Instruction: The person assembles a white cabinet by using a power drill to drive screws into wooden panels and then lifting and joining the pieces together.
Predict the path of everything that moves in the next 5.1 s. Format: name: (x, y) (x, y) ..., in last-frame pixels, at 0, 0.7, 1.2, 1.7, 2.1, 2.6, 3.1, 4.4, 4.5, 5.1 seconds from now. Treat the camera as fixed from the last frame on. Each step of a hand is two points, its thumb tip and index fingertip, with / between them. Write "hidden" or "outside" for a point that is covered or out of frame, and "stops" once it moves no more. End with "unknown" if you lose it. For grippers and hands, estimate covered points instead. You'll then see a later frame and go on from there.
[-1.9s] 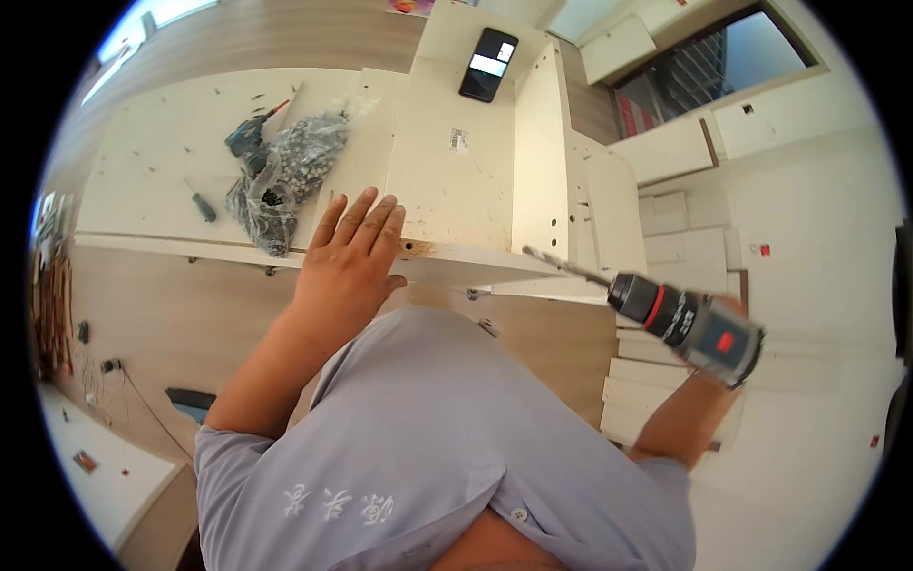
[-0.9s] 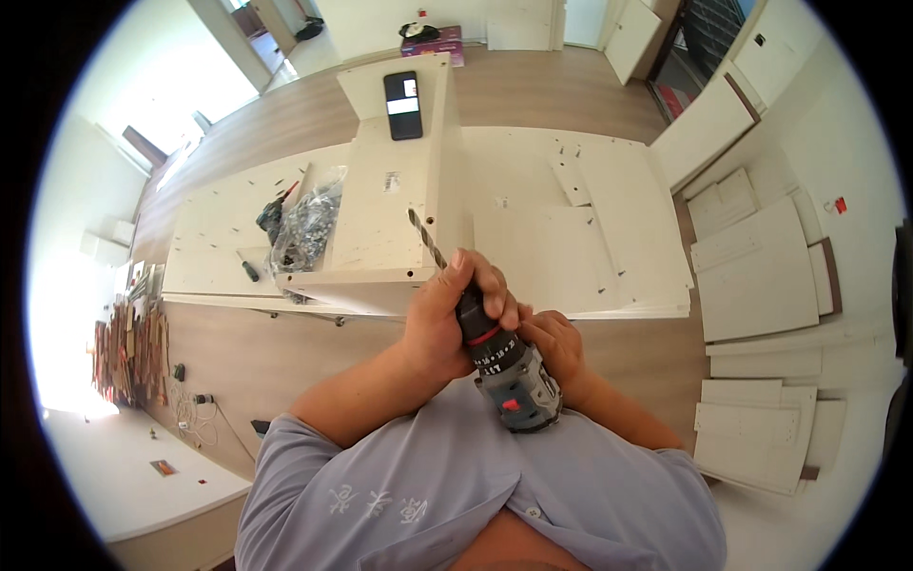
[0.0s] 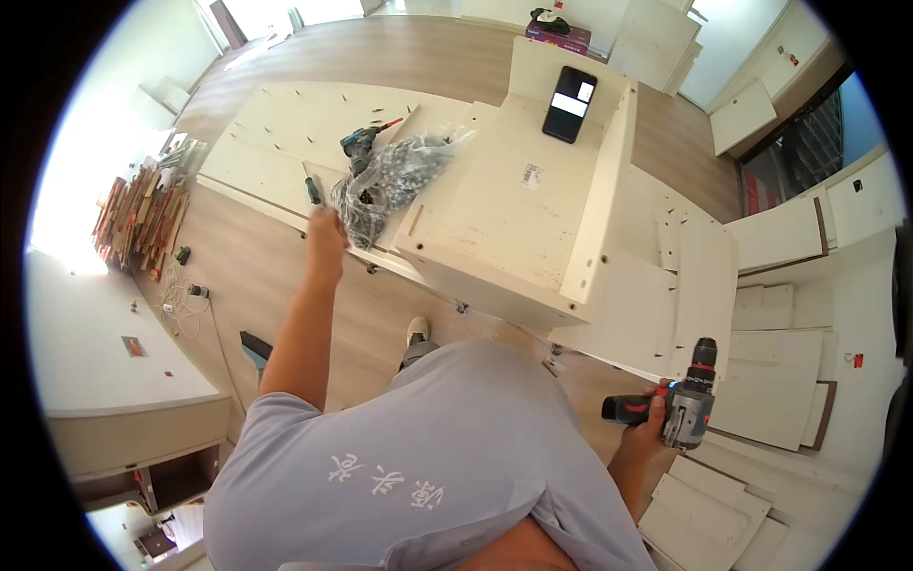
grey and black cordless drill: (685, 404) (579, 472) (528, 461) (499, 442) (413, 385) (343, 348) (344, 293) (304, 206) (301, 198) (257, 180)
long twist drill bit: (320, 193) (432, 214) (440, 218) stops
short dark driver bit: hidden hidden hidden hidden (357, 184) (362, 186) (339, 181) hidden hidden (246, 150)
left hand: (341, 208)/(342, 221) (436, 238)/(427, 232) (432, 241)/(427, 225) (371, 237)/(370, 230) (347, 187)/(350, 185) (350, 191)/(354, 186) (334, 184)/(338, 182) (291, 158)/(293, 165) (287, 153)/(289, 160) (252, 150)/(255, 157)
right hand: (659, 398)/(678, 384) (533, 441)/(584, 434) (482, 438)/(519, 421) (444, 429)/(474, 408) (361, 366)/(394, 349) (312, 332)/(329, 323) (307, 284)/(330, 282) (303, 203)/(304, 177) (295, 196)/(298, 171) (258, 177)/(258, 163)

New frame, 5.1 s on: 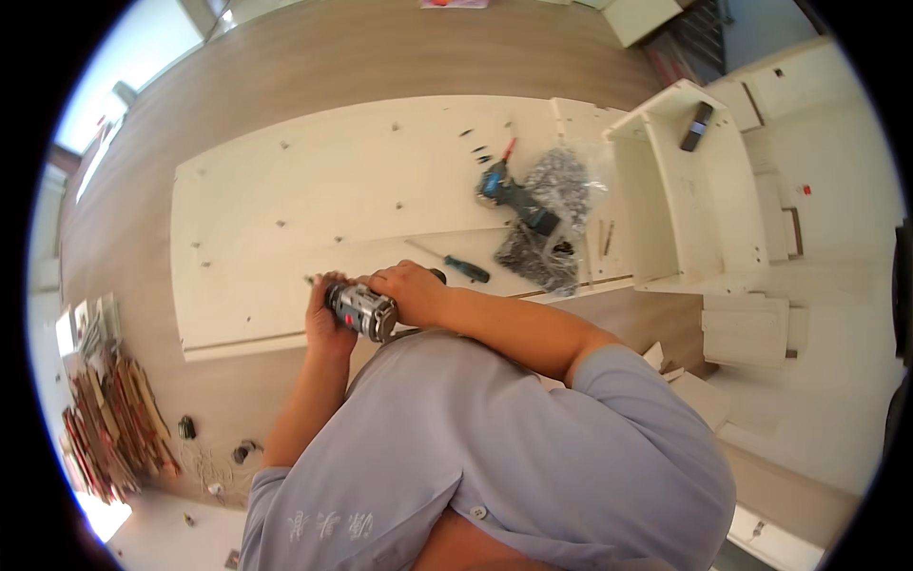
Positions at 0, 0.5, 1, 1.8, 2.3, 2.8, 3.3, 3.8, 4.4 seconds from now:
grey and black cordless drill: (362, 308) (312, 310) (291, 297) (290, 281) stops
blue impact driver with red bit: (504, 188) (504, 188) (501, 188) (631, 368) (653, 413) (646, 384) (662, 411) (702, 408) (752, 368)
short dark driver bit: (310, 280) (258, 301) (250, 284) hidden hidden hidden hidden hidden hidden
bunch of connector screws: (478, 147) (478, 147) (478, 147) (478, 147) (463, 167) (449, 187) (466, 202) (675, 340) (736, 323)
left hand: (320, 273)/(332, 280) (286, 300)/(286, 301) (275, 295)/(257, 295) (439, 180)/(433, 156) (469, 161)/(469, 146) (440, 192)/(444, 185) (458, 197)/(463, 184) (670, 327)/(669, 326) (731, 316)/(731, 317)
right hand: (384, 305)/(362, 286) (412, 281)/(402, 263) (526, 222)/(533, 202) (588, 369)/(598, 348) (626, 419)/(629, 412) (620, 387)/(625, 379) (632, 412)/(638, 404) (683, 411)/(688, 404) (735, 380)/(739, 369)

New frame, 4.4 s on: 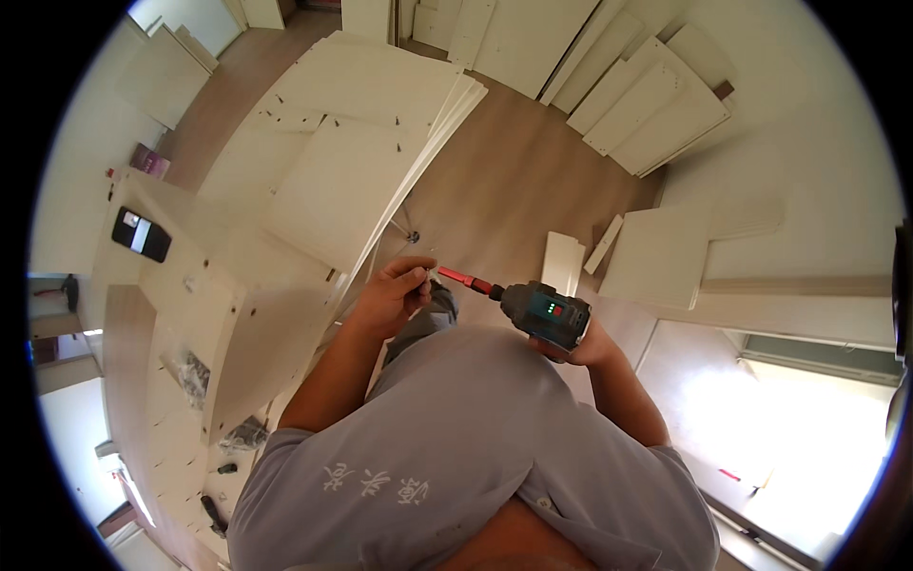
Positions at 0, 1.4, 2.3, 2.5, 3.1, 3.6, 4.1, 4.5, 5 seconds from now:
blue impact driver with red bit: (544, 313) (442, 77) (437, 58) (446, 60) (492, 31) (474, 31) (467, 32) (492, 15) (465, 28)
bunch of connector screws: (425, 281) hidden (392, 146) (393, 136) hidden hidden hidden (465, 129) (398, 108)
left hand: (421, 269)/(428, 265) (394, 152)/(392, 131) (388, 142)/(387, 136) (383, 128)/(387, 127) (430, 101)/(430, 99) (413, 117)/(412, 113) (415, 117)/(414, 113) (453, 122)/(456, 124) (377, 115)/(383, 111)
right hand: (533, 350)/(532, 320) (479, 93)/(474, 92) (481, 94)/(469, 82) (484, 96)/(471, 85) (516, 63)/(507, 57) (502, 45)/(497, 44) (495, 40)/(491, 41) (518, 34)/(504, 32) (488, 60)/(469, 57)

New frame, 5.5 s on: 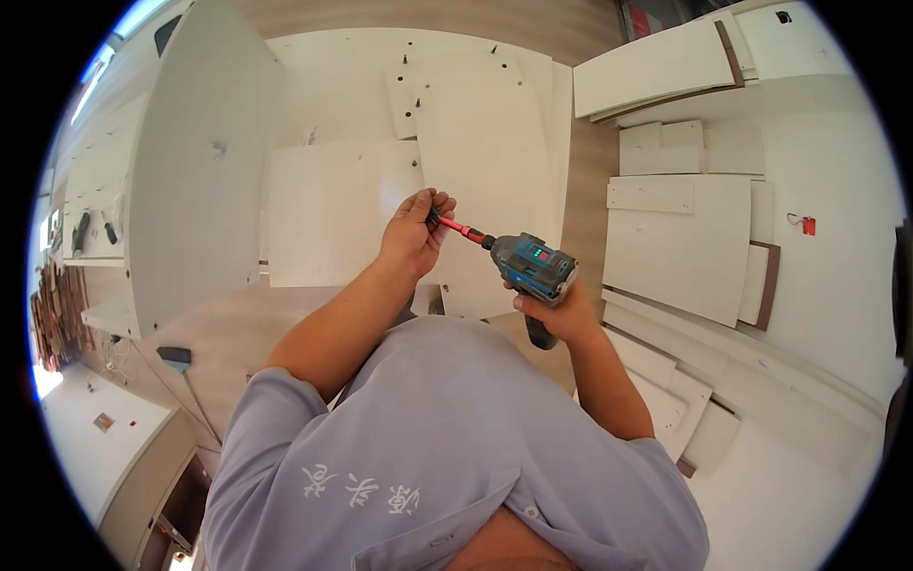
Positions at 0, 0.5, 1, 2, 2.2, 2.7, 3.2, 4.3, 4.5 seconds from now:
blue impact driver with red bit: (532, 267) (495, 132) (445, 54) (467, 128) (487, 140) (549, 136) (571, 79) (557, 57) (543, 51)
bunch of connector screws: (434, 217) hidden hidden (420, 173) (433, 173) hidden hidden hidden hidden
left hand: (423, 193)/(433, 193) (453, 191)/(462, 191) (462, 206)/(468, 207) (436, 184)/(431, 144) (447, 186)/(447, 141) (485, 192)/(482, 140) (469, 233)/(481, 184) stops
right hand: (518, 301)/(521, 264) (489, 163)/(494, 153) (472, 93)/(481, 89) (501, 185)/(494, 156) (512, 197)/(506, 165) (554, 176)/(550, 163) (567, 110)/(572, 110) (566, 91)/(571, 91) (553, 93)/(558, 89)

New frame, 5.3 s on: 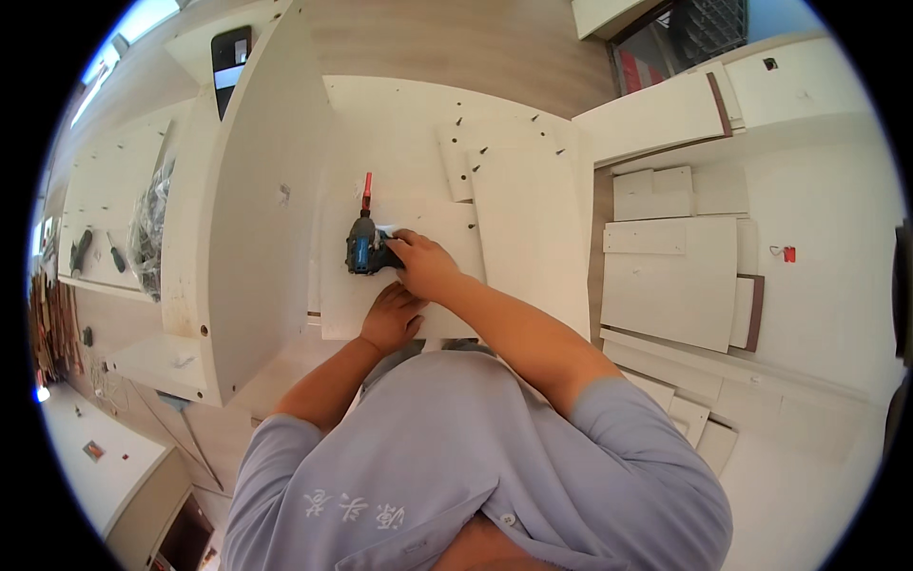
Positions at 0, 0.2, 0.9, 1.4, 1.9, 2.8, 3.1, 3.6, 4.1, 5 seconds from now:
blue impact driver with red bit: (367, 248) (383, 261) stops
white rectangular cabinet panel: (531, 243) (531, 243) (531, 243) (531, 243) (538, 268) hidden hidden outside outside (189, 28)
left hand: (418, 320)/(425, 303) (418, 317)/(426, 302) (414, 351)/(416, 331) (342, 399)/(340, 390) (343, 387)/(337, 376) (74, 192)/(77, 175) unknown
right hand: (405, 270)/(397, 238) (512, 267)/(519, 243) (570, 329)/(557, 320) (561, 344)/(555, 333) (537, 356)/(535, 342) unknown

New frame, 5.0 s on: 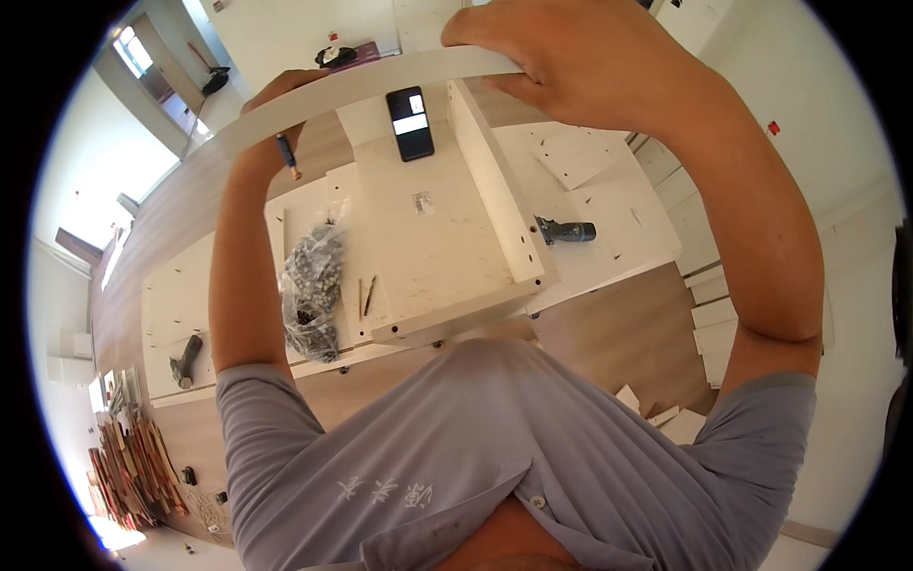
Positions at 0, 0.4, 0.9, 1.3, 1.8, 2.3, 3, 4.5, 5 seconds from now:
white rectangular cabinet panel: (378, 79) (365, 86) (338, 77) (322, 108) (433, 198) (435, 200) (428, 206) (325, 202) (344, 154)
left hand: (313, 98)/(320, 75) (353, 6)/outside (339, 36)/(339, 35) (342, 128)/(350, 133) (312, 95)/(313, 94) (366, 104)/(341, 92) (368, 109)/(343, 96) (391, 47)/(379, 64) (389, 46)/(377, 71)
right hand: (506, 72)/(498, 49) (514, 71)/(504, 53) (516, 80)/(505, 64) (526, 100)/(525, 80) (511, 255)/(485, 228) (506, 273)/(478, 243) (448, 100)/(458, 40) (499, 218)/(492, 220) (513, 223)/(511, 234)

